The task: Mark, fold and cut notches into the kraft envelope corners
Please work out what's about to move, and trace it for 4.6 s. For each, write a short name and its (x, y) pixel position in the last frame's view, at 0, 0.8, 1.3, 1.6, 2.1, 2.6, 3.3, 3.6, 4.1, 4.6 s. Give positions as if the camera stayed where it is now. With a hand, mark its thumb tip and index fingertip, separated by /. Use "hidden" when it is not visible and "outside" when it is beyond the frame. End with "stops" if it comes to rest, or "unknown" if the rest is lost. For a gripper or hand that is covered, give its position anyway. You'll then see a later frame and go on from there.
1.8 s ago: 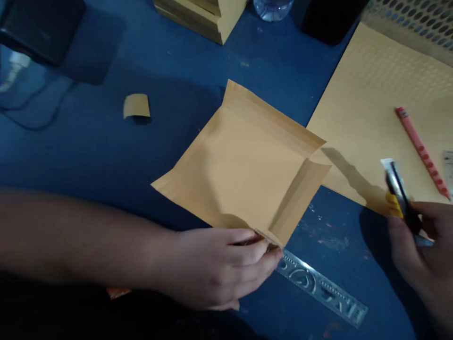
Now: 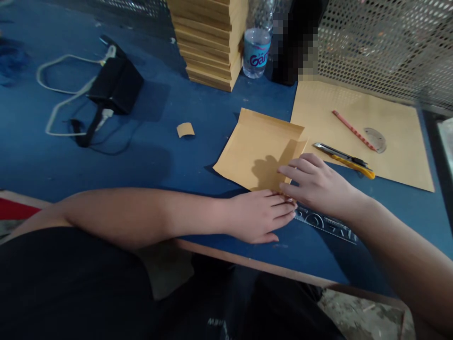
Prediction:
kraft paper envelope: (260, 153) (257, 156) (253, 153) (250, 153) (250, 154) (249, 152) (243, 174) stops
clear plastic stencil ruler: (319, 220) (306, 220) (302, 219) (294, 221) (280, 226) (276, 225) (309, 216) (309, 200) (307, 196) (307, 195)
left hand: (279, 238)/(294, 213) (280, 209)/(288, 207) (267, 197)/(279, 190) (267, 209)/(274, 189) (268, 207)/(280, 193) (261, 200)/(278, 196) (272, 211)/(286, 189) (273, 215)/(286, 191) (273, 204)/(284, 189) (273, 201)/(281, 191)
right hand: (286, 185)/(286, 189) (296, 185)/(287, 187) (300, 173)/(290, 181) (295, 174)/(281, 173) (337, 161)/(337, 143) (346, 167)/(349, 153) (303, 170)/(301, 161) (306, 205)/(305, 195) (314, 210)/(304, 201) (316, 206)/(305, 200)

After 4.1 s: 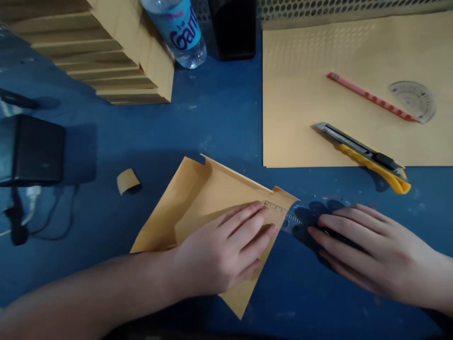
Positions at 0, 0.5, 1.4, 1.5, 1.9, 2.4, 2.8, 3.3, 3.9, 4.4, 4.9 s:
left hand: (261, 254)/(274, 227) (260, 252)/(271, 228) (261, 253)/(271, 228) (262, 253)/(271, 227) (262, 256)/(272, 230) (261, 247)/(278, 236) stops
right hand: (326, 248)/(308, 237) (328, 246)/(309, 237) (327, 244)/(308, 234) (328, 244)/(308, 234) (328, 244)/(308, 234) (327, 243)/(308, 234) (353, 259)/(319, 247) (351, 259)/(318, 251) (349, 250)/(317, 248) (349, 249)/(319, 250) (346, 251)/(317, 247)

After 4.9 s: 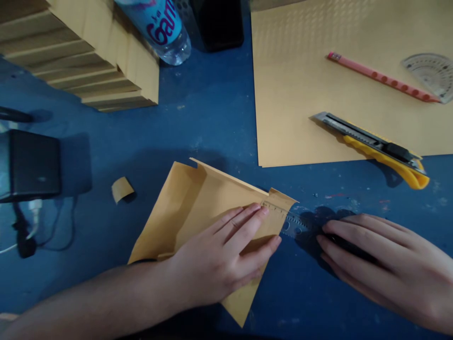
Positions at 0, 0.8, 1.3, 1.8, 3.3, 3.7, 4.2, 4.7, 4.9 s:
clear plastic stencil ruler: (314, 234) (314, 235) (314, 235) (314, 234) (314, 235) (314, 236) (322, 233) (335, 253) (336, 254)
left hand: (260, 259)/(278, 239) (259, 259)/(274, 232) (259, 259)/(273, 232) (259, 258)/(274, 232) (260, 259)/(274, 232) (262, 262)/(274, 230) (276, 322)/(274, 224) (274, 319)/(277, 223) (273, 316)/(281, 225)
right hand: (355, 256)/(322, 251) (349, 255)/(323, 247) (347, 253)/(323, 247) (345, 253)/(324, 249) (351, 255)/(323, 255) (349, 254)/(323, 256) (339, 256)/(330, 249) (366, 160)/(377, 131) (376, 162)/(386, 127)

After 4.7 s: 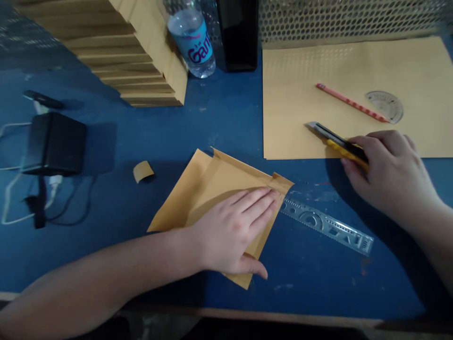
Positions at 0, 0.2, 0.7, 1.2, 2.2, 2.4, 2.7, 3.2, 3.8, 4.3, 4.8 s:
yellow utility knife: (345, 148) (349, 145) (322, 200) (312, 198) (308, 198) (309, 197) (322, 203) (382, 191) (360, 143) (367, 146) (367, 146)
small folded kraft paper scrap: hidden hidden hidden hidden hidden hidden hidden (284, 180) (284, 180) (281, 177) (287, 139)
left hand: (272, 281)/(277, 203) (271, 279)/(280, 204) (269, 275)/(279, 205) (268, 275)/(279, 205) (270, 277)/(279, 206) (268, 277)/(278, 205) (268, 278)/(279, 207) (268, 281)/(279, 206) (269, 279)/(279, 207) (271, 274)/(280, 205) (271, 272)/(280, 205)
right hand: (342, 159)/(349, 139) (348, 160)/(355, 136) (345, 205)/(329, 195) (330, 205)/(311, 194) (332, 208)/(310, 192) (333, 209)/(311, 190) (355, 216)/(327, 196) (380, 203)/(367, 177) (368, 147)/(367, 133) (285, 172)/(290, 180) (281, 136)/(289, 140)

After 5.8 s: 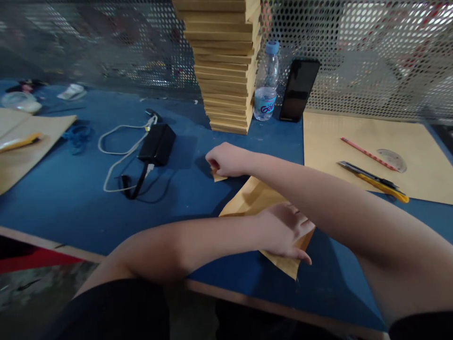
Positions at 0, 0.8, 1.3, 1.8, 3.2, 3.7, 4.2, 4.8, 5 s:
kraft paper envelope: (263, 212) (269, 211) (269, 215) (280, 206) (282, 196) (277, 198) stops
clear plastic stencil ruler: hidden (353, 240) (344, 241) (343, 246) (343, 237) stops
small curled kraft paper scrap: (219, 176) (253, 143) stops
small folded kraft paper scrap: (213, 167) (259, 125) stops
left hand: (312, 264)/(315, 219) (311, 263)/(316, 221) (274, 200)/(272, 186) (272, 180)/(272, 172) (315, 280)/(314, 243) (310, 278)/(314, 243) stops
right hand: (225, 170)/(219, 172) (331, 213)/(332, 204) (348, 242)/(337, 230) (353, 249)/(347, 243) (350, 242)/(338, 231) stops

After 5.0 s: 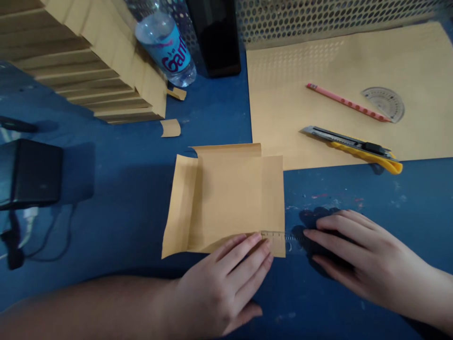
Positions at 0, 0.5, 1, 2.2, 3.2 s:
clear plastic stencil ruler: (307, 243) (307, 242) (308, 242) (311, 238) (325, 243)
left hand: (267, 307)/(273, 259) (266, 305)/(273, 258) (265, 305)/(273, 258) (292, 330)/(284, 252) (291, 335)/(293, 254)

